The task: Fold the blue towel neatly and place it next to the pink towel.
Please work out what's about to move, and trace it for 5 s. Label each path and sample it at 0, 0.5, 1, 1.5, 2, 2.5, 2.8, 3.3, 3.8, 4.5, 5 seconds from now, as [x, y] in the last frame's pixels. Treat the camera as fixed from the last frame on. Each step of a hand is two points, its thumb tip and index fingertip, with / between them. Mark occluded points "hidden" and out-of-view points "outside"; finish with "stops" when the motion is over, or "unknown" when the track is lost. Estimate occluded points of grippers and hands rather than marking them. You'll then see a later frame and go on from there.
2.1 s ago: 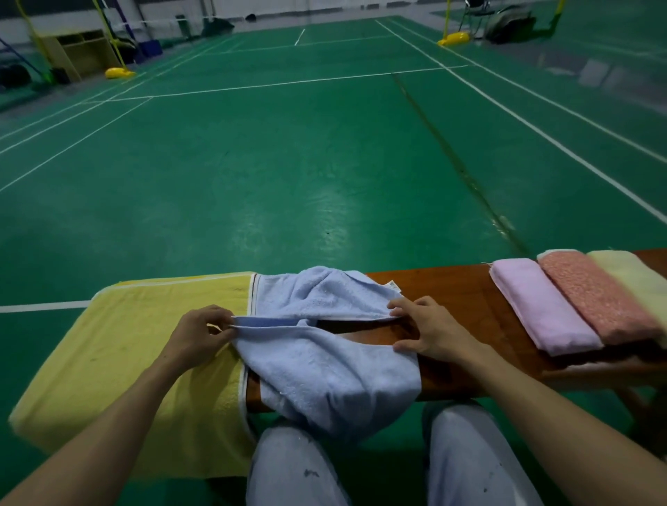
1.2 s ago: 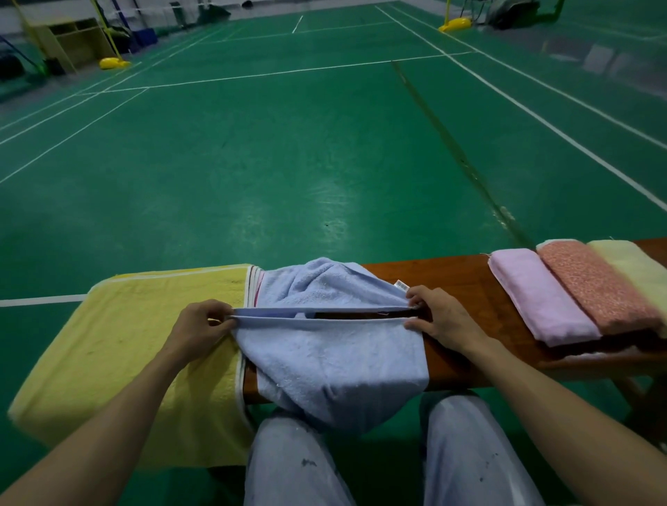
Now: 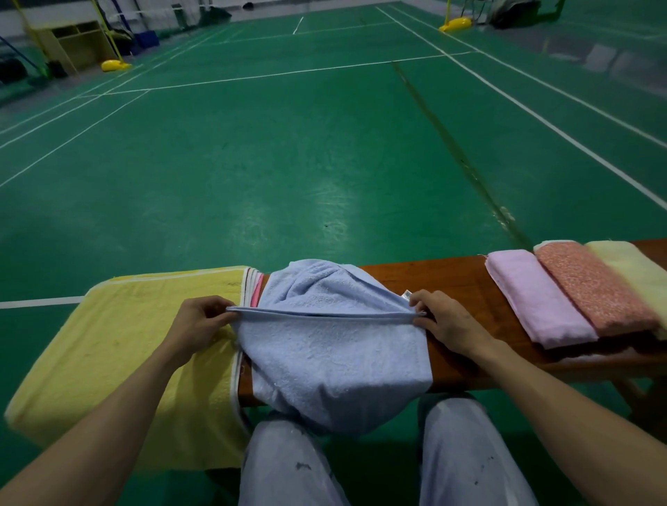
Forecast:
light blue towel: [331, 346] [335, 346] [349, 349] [359, 328] [359, 322] [362, 328] [362, 328] [364, 328] [364, 323] [363, 325] [377, 273]
left hand: [237, 313]/[241, 309] [241, 312]/[244, 309] [248, 294]/[251, 292] [282, 256]/[281, 254] [295, 240]/[294, 240] [288, 247]/[288, 247] [288, 250]/[288, 249] [285, 249]/[286, 249] [277, 248]/[279, 248] [277, 261]/[277, 259] [292, 210]/[291, 206]
right hand: [413, 317]/[408, 309] [417, 308]/[414, 300] [443, 281]/[454, 267] [428, 254]/[451, 237] [429, 245]/[435, 233] [419, 258]/[424, 250] [420, 270]/[423, 249] [426, 257]/[429, 246] [441, 247]/[448, 231] [436, 252]/[451, 235] [422, 191]/[440, 181]

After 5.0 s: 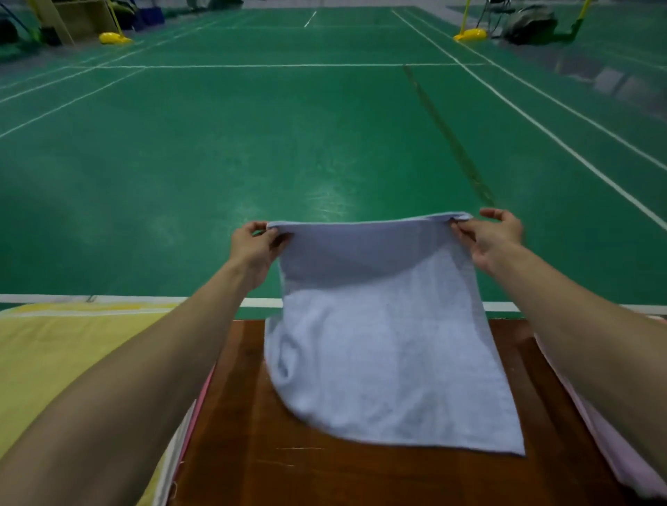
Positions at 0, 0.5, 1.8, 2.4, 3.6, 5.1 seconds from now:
light blue towel: [386, 334] [365, 269] [366, 438] [361, 495] [360, 427] [362, 427]
left hand: [278, 230]/[277, 227] [265, 252]/[265, 248] [181, 419]/[190, 425] [198, 399]/[201, 402] [422, 349]/[429, 342] [424, 355]/[435, 328]
right hand: [453, 223]/[477, 211] [457, 244]/[483, 231] [544, 426]/[560, 429] [515, 399]/[529, 389] [475, 414]/[488, 397] [506, 469]/[532, 446]

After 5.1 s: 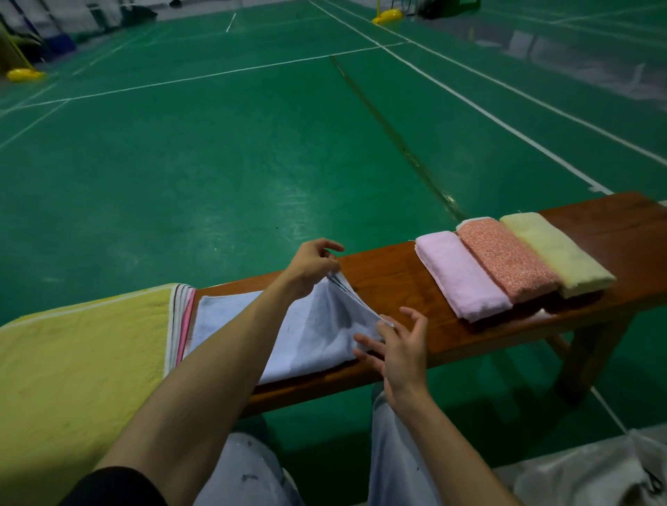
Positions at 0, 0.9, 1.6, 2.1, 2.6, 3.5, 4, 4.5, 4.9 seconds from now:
light blue towel: [300, 330] [249, 333] [238, 346] [266, 342] [279, 338] [318, 326] [319, 324] [318, 324] [315, 331]
left hand: [335, 274]/[341, 256] [206, 308]/[205, 290] [249, 325]/[269, 311] [253, 355]/[263, 299] [270, 369]/[273, 295] [309, 348]/[289, 288] [273, 271]/[272, 279] [275, 290]/[275, 292] [263, 290]/[264, 301]
right hand: [378, 317]/[396, 304] [177, 385]/[186, 364] [246, 339]/[246, 323] [255, 373]/[267, 307] [256, 387]/[285, 297] [324, 362]/[322, 289] [333, 269]/[352, 260] [337, 273]/[350, 263] [344, 278]/[352, 272]

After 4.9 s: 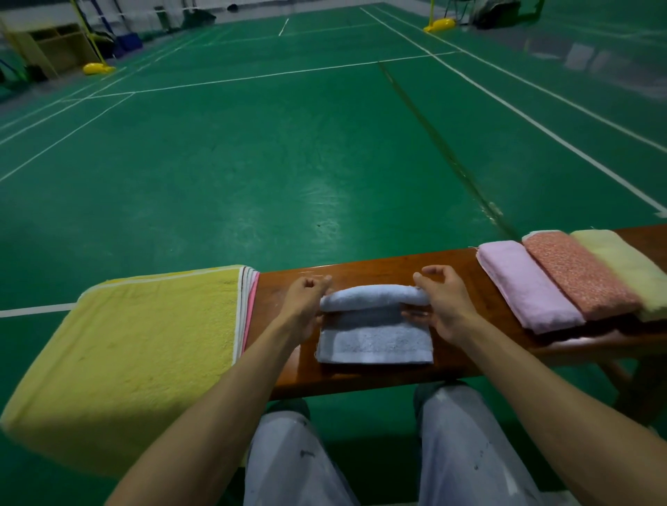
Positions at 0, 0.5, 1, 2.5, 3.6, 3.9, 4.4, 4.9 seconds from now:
light blue towel: [374, 324] [374, 339] [383, 343] [403, 319] [476, 296] [492, 292] [492, 282] [504, 290]
left hand: [330, 279]/[328, 290] [342, 337]/[337, 313] [377, 326]/[366, 305] [372, 306]/[378, 276] [474, 284]/[468, 256] [492, 278]/[481, 249] [451, 291]/[443, 258] [289, 301]/[274, 287]
right hand: [411, 275]/[417, 271] [407, 322]/[422, 301] [396, 333]/[408, 312] [422, 345]/[425, 312] [473, 309]/[492, 285] [496, 304]/[510, 274] [479, 303]/[502, 272] [325, 326]/[332, 300]

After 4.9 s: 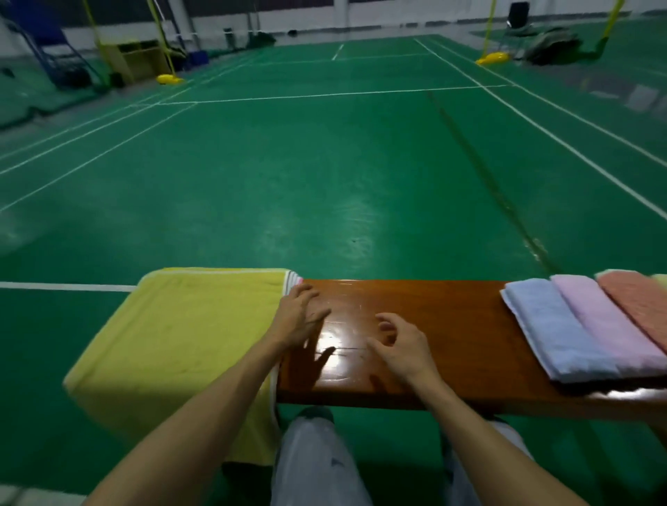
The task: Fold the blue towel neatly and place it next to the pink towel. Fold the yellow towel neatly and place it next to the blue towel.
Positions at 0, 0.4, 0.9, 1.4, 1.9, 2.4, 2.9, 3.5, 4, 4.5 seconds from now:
yellow towel with white trim: [182, 349] [182, 349] [182, 349] [182, 349] [192, 354] [201, 354] [262, 341] [329, 339] [332, 361] [327, 360]
left hand: [331, 309]/[316, 294] [272, 302]/[272, 293] [265, 303]/[269, 296] [263, 305]/[266, 297] [266, 305]/[267, 297] [276, 299]/[276, 291] [370, 317]/[366, 295] [444, 325]/[449, 297] [423, 333]/[421, 325] [384, 324]/[381, 326]
right hand: [365, 338]/[373, 314] [276, 349]/[288, 322] [265, 354]/[273, 324] [259, 346]/[272, 319] [264, 345]/[277, 316] [288, 313]/[297, 288] [388, 314]/[397, 294] [448, 315]/[459, 299] [413, 331]/[421, 310] [403, 346]/[401, 322]

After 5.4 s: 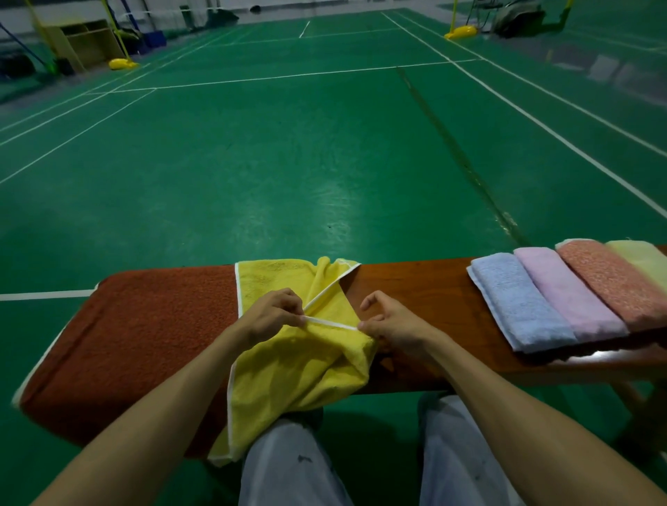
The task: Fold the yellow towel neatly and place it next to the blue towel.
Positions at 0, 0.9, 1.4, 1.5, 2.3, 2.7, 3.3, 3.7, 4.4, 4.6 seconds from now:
yellow towel with white trim: [298, 349] [302, 343] [298, 340] [297, 341] [305, 336] [309, 337] [310, 334] stops
left hand: [304, 320]/[299, 324] [253, 330]/[247, 331] [217, 329]/[211, 330] [213, 326]/[208, 328] [233, 314]/[237, 310] [247, 312]/[238, 307] [240, 298]/[243, 293] stops
right hand: [357, 325]/[359, 312] [345, 293]/[351, 291] [312, 286]/[321, 264] [308, 287]/[317, 265] [365, 328]/[373, 294] [372, 357]/[375, 296] [380, 342]/[379, 295] [382, 328]/[385, 300] [395, 316]/[392, 298] [401, 318]/[398, 300]

